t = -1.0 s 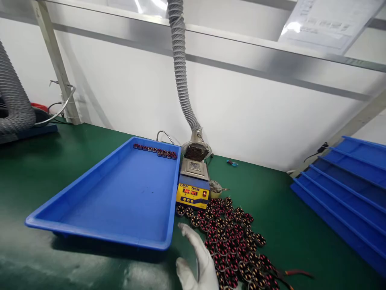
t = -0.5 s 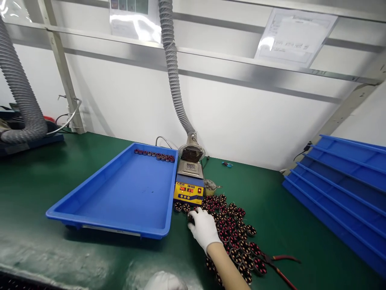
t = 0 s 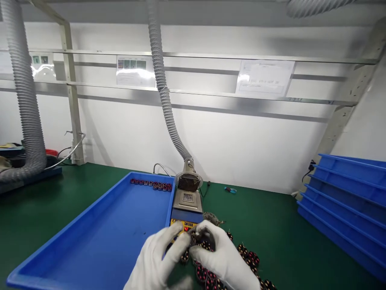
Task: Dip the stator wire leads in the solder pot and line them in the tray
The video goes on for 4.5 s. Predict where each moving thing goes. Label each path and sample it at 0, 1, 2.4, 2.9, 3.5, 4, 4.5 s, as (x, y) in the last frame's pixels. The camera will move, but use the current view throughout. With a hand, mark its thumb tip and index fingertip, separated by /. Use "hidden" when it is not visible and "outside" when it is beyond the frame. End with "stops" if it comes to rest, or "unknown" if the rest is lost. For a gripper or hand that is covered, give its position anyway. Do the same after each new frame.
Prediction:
black stator with copper windings: (194, 240) (203, 221) stops
left hand: (181, 268)/(186, 243) (211, 225)/(206, 216) (192, 214)/(197, 202) (193, 216)/(200, 210) (189, 219)/(192, 215) (189, 217)/(195, 218) (188, 216)/(194, 218)
right hand: (187, 246)/(190, 242) (230, 212)/(227, 210) (206, 214)/(197, 207) (206, 213)/(197, 207) (207, 218)/(200, 208) (208, 220)/(198, 210) (207, 216)/(202, 210)

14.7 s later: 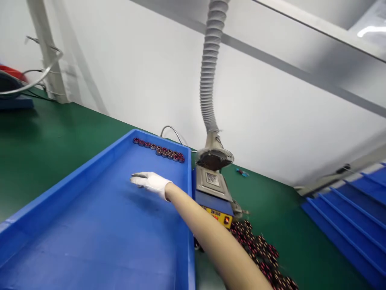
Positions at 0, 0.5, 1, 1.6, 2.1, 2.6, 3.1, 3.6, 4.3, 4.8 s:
black stator with copper windings: hidden (209, 250) (296, 275) (335, 273) (327, 286) (330, 281) (334, 276) (309, 273) (333, 277) (312, 273)
right hand: (132, 180)/(131, 178) (208, 264)/(204, 251) (310, 284)/(276, 249) outside/(329, 249) outside/(377, 271) outside/(366, 263) (330, 267)/(297, 243) (320, 261)/(287, 234) (363, 280)/(305, 248) (337, 273)/(289, 238)

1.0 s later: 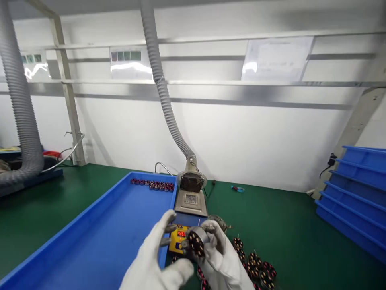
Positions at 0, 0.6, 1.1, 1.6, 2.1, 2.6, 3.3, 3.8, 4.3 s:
black stator with copper windings: (198, 242) (204, 228) (209, 241) (204, 235) (198, 228) (193, 233) (197, 228) (195, 232) (194, 235)
left hand: (173, 262)/(168, 219) (206, 238)/(203, 218) (217, 256)/(212, 234) unknown
right hand: (197, 242)/(195, 231) (212, 222)/(206, 216) (233, 222)/(227, 222) (234, 224)/(230, 221) (200, 224)/(195, 219) (200, 224)/(194, 216) (206, 224)/(192, 219) (202, 227)/(192, 218) (205, 236)/(193, 219)

